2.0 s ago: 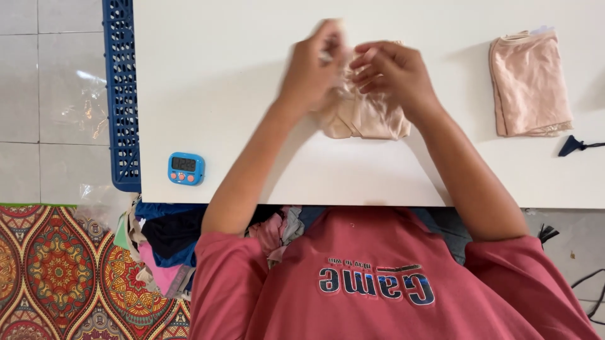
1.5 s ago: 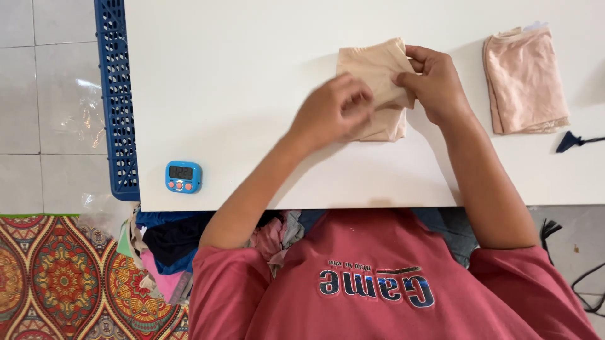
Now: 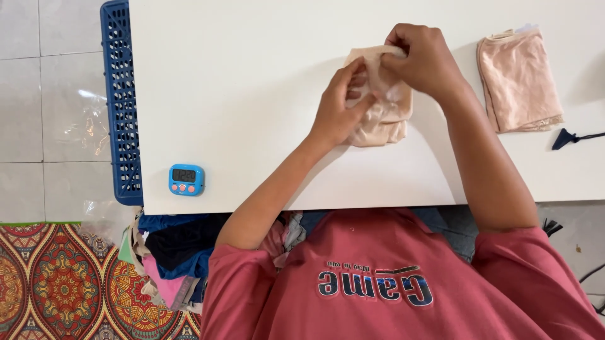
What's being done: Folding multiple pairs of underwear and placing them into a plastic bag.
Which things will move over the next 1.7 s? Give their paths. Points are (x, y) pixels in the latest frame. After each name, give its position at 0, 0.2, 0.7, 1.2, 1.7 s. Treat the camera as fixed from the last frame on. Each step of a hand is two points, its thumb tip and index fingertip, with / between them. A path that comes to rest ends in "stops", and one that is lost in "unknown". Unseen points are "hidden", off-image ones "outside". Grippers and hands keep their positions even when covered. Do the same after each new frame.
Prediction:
beige satin underwear: (380, 99) (370, 92) (446, 135) (432, 117) (431, 115)
left hand: (377, 97)/(364, 61) (395, 96)/(382, 49) (415, 104)/(429, 99) (393, 78)/(409, 74) (417, 68)/(412, 66)
right hand: (389, 60)/(389, 60) (378, 65)/(363, 64) (469, 119)/(465, 74) (423, 75)/(430, 77) (430, 71)/(428, 76)

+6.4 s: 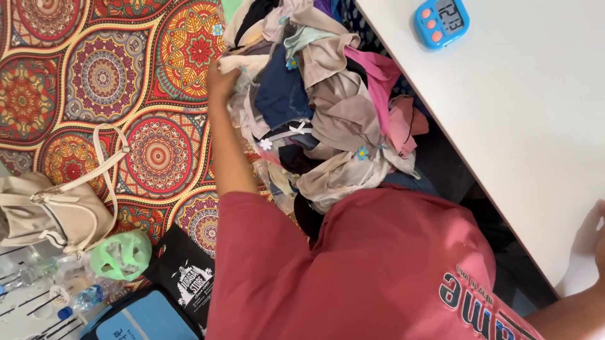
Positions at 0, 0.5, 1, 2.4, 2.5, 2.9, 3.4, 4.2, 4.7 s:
cream underwear with gold print: (246, 64) (233, 74) (193, 109) outside outside outside outside outside outside
left hand: (239, 69)/(227, 60) (220, 60)/(221, 53) (107, 106)/(107, 103) outside outside outside (553, 151)/outside (596, 34)/outside (551, 211)/(557, 208)

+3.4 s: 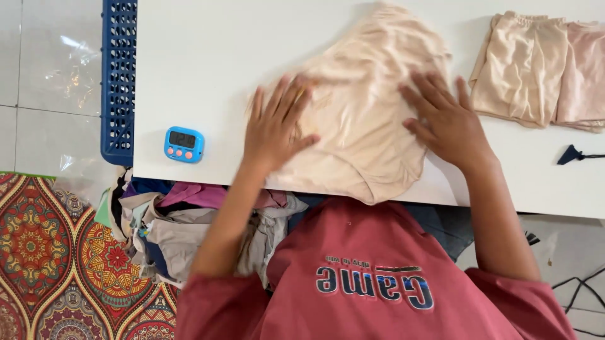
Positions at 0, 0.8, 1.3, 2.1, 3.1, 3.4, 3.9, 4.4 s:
cream underwear with gold print: (359, 113) (367, 91) (364, 82) (364, 65) (388, 73) (383, 92) (387, 74) (388, 63)
left hand: (320, 137)/(309, 88) (262, 70)/(258, 51) (355, 171)/(357, 165) (337, 52)/(324, 6) (314, 135)/(324, 139) (314, 165)/(331, 160) (345, 119)/(326, 77) (338, 100)/(326, 52)
right hand: (407, 120)/(402, 84) (376, 183)/(376, 177) (380, 168)/(380, 165) (383, 51)/(382, 20) (369, 158)/(370, 158) (388, 200)/(390, 179) (428, 109)/(436, 87) (427, 107)/(447, 76)

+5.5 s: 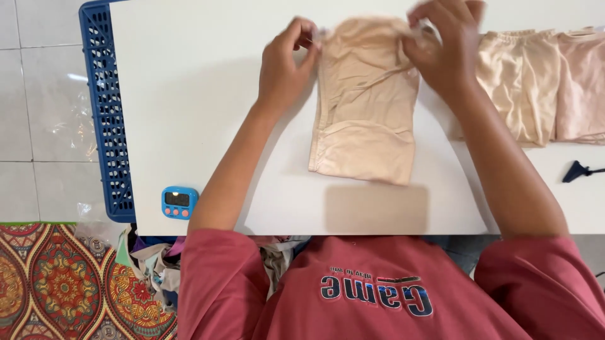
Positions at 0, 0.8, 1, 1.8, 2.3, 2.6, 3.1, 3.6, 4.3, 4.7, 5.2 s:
beige satin underwear: (515, 87) (515, 87) (515, 87) (515, 87) (515, 87) (515, 87) (515, 87) (513, 90) (423, 194) (361, 184) (373, 180)
cream underwear with gold print: (366, 102) (365, 123) (366, 123) (369, 119) (370, 94) (373, 94) (376, 89) (426, 77) (493, 84) (508, 103) (508, 103)
left hand: (317, 43)/(313, 42) (305, 105)/(303, 109) (316, 111)/(314, 103) (337, 173)/(339, 139) (327, 99)/(297, 55) (336, 96)/(329, 72) (401, 117)/(395, 72) (440, 128)/(462, 66) (516, 128)/(535, 61) (380, 132)/(391, 99) (335, 201)/(325, 193)
right hand: (411, 38)/(414, 28) (398, 110)/(394, 110) (400, 109)/(393, 110) (390, 161)/(392, 155) (406, 77)/(424, 39) (423, 82)/(417, 53) (471, 134)/(476, 121) (469, 99)/(508, 50) (395, 227)/(402, 183) (356, 218)/(336, 182) (386, 216)/(385, 210)

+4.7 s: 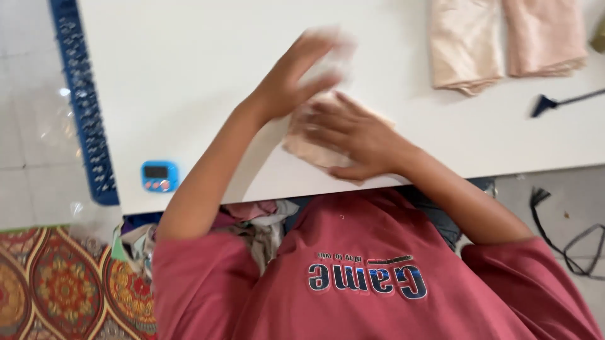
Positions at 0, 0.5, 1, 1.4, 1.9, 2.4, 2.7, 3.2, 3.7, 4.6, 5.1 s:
beige satin underwear: (333, 140) (343, 137) (337, 103) (339, 96) (340, 98) (342, 86) (344, 85) (343, 85) (347, 80) (343, 73) (342, 72)
left hand: (338, 76)/(347, 45) (309, 158)/(299, 152) (297, 57)/(301, 51) (305, 87)/(303, 66) (300, 150)/(294, 149) (297, 113)/(278, 75) (311, 131)/(304, 121) (291, 49)/(283, 63) (296, 23)/(286, 42) (291, 9)/(284, 5) (297, 40)/(275, 12)
right hand: (327, 168)/(304, 134) (355, 161)/(354, 156) (386, 66)/(375, 60) (374, 75)/(364, 64) (352, 160)/(355, 158) (376, 120)/(377, 99) (371, 143)/(376, 128) (399, 40)/(398, 47) (408, 6)/(393, 4) (381, 24)/(377, 19) (384, 31)/(382, 33)

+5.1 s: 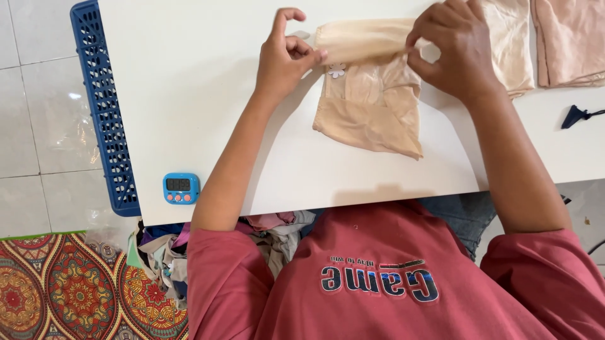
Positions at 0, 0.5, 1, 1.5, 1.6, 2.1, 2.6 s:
beige satin underwear: (369, 85) (372, 81) (370, 61) (370, 55) (371, 53) (374, 48) (379, 50)
left hand: (325, 54)/(304, 27) (322, 132)/(323, 124) (334, 68)/(305, 18) (320, 34)/outside (320, 34)/outside (316, 24)/outside (380, 68)/(380, 18)
right hand: (413, 44)/(413, 46) (393, 153)/(399, 146) (409, 52)/(411, 33) (437, 9)/outside (434, 17)/outside (444, 9)/outside (381, 77)/(397, 28)

